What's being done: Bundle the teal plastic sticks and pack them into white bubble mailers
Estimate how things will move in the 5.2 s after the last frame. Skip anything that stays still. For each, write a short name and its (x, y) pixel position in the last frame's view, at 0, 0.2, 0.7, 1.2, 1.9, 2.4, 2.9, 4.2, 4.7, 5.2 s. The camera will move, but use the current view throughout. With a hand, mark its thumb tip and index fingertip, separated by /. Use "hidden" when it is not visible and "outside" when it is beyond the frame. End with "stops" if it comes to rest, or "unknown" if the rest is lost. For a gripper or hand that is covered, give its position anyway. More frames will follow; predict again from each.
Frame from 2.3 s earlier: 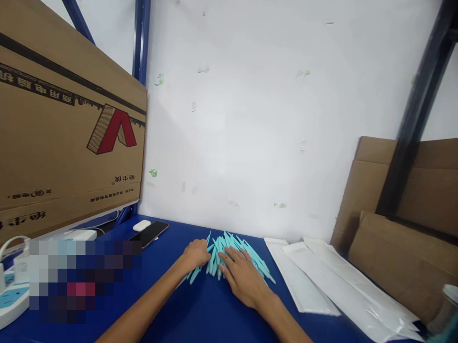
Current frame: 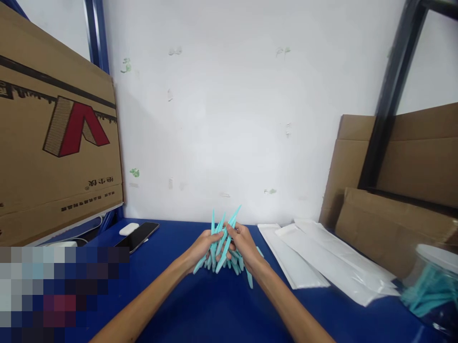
bundle of teal plastic sticks: (220, 239) (221, 238) (224, 235) (194, 233) (199, 241) (204, 243) (198, 237) (212, 231) (216, 230) (193, 240)
left hand: (226, 230)/(231, 247) (227, 230)/(231, 244) (228, 231)/(230, 238) (205, 221)/(204, 223) (215, 222)/(211, 231) (221, 225)/(220, 236) (212, 219)/(212, 228) (212, 216)/(209, 226) (219, 220)/(218, 227) (195, 213)/(195, 220)
right hand: (226, 221)/(222, 230) (226, 222)/(223, 226) (231, 219)/(229, 220) (241, 215)/(236, 217) (229, 218)/(231, 225) (242, 217)/(238, 225) (228, 222)/(229, 229) (225, 235)/(217, 237) (222, 231)/(215, 232) (204, 253)/(206, 259)

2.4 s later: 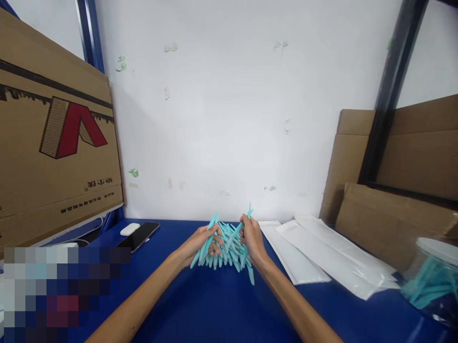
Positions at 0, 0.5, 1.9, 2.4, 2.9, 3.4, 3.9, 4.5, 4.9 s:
bundle of teal plastic sticks: (205, 242) (199, 236) (212, 229) (217, 229) (194, 238) (195, 235) (202, 237) (195, 237) (195, 238)
left hand: (221, 224)/(221, 234) (212, 218)/(213, 226) (213, 215)/(210, 225) (220, 218)/(219, 226) (196, 212)/(196, 219) (195, 215)/(197, 217) (207, 217)/(209, 219) (207, 222)/(202, 226) (208, 223)/(204, 225)
right hand: (242, 215)/(239, 224) (229, 220)/(229, 227) (226, 233)/(218, 236) (223, 229)/(216, 231) (205, 252)/(208, 257) (194, 260)/(201, 267) (198, 246)/(203, 260) (224, 237)/(226, 231) (228, 239)/(227, 240)

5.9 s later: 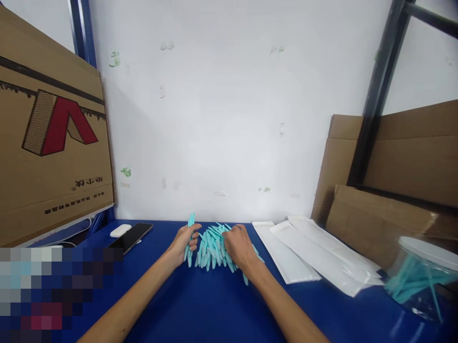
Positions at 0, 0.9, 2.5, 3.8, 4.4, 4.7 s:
bundle of teal plastic sticks: (190, 239) (191, 233) (207, 233) (208, 233) (195, 237) (198, 236)
left hand: (203, 224)/(198, 227) (204, 217)/(200, 226) (224, 228)/(217, 233) (223, 224)/(219, 246) (211, 220)/(200, 234) (214, 223)/(205, 237)
right hand: (231, 239)/(226, 244) (206, 236)/(206, 227) (214, 239)/(202, 245) (220, 227)/(212, 246) (300, 251)/(306, 239) (303, 253)/(307, 240)

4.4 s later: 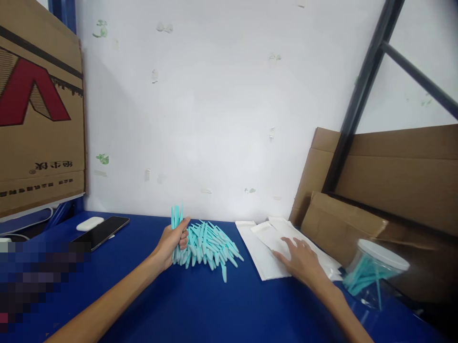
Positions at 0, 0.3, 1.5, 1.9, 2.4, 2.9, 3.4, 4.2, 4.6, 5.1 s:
bundle of teal plastic sticks: (177, 233) (180, 232) (155, 216) (158, 220) (164, 221) (161, 222) (168, 219) (166, 218) (170, 222) (174, 218)
white bubble mailer: (292, 250) (292, 251) (192, 242) (200, 243) (190, 239) (194, 243) stops
left hand: (195, 217)/(182, 231) (198, 220)/(188, 234) (163, 199)/(164, 216) (165, 202)/(166, 215) (166, 205)/(171, 217) (160, 208)/(166, 217) (170, 201)/(174, 216) (168, 203)/(170, 217) (173, 206)/(175, 218) (185, 204)/(188, 218)
right hand: (277, 249)/(283, 239) (279, 252)/(284, 240) (218, 253)/(212, 240) (210, 259)/(205, 245) (214, 255)/(209, 243) (215, 256)/(209, 245) (216, 256)/(210, 243) (215, 255)/(209, 245) (215, 255)/(209, 245) (220, 251)/(214, 241)

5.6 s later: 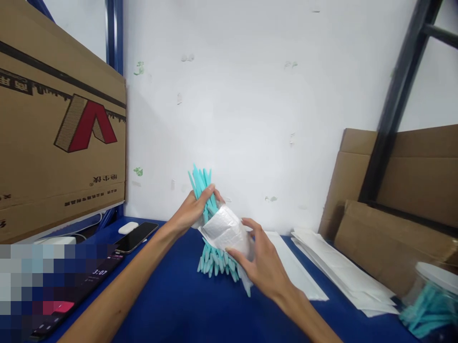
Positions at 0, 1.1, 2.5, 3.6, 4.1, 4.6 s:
bundle of teal plastic sticks: (205, 195) (231, 194) (252, 195) hidden hidden hidden
white bubble mailer: (230, 241) (238, 258) (245, 244) (234, 279) (234, 275) (234, 274)
left hand: (217, 186)/(221, 203) (243, 193)/(238, 196) (255, 182)/(262, 173) (242, 241)/(241, 254) (234, 230)/(233, 214) (231, 227)/(230, 214)
right hand: (233, 250)/(240, 223) (235, 236)/(229, 226) (248, 223)/(242, 214) (258, 222)/(254, 218) (255, 224)/(262, 208) (255, 224)/(255, 216)

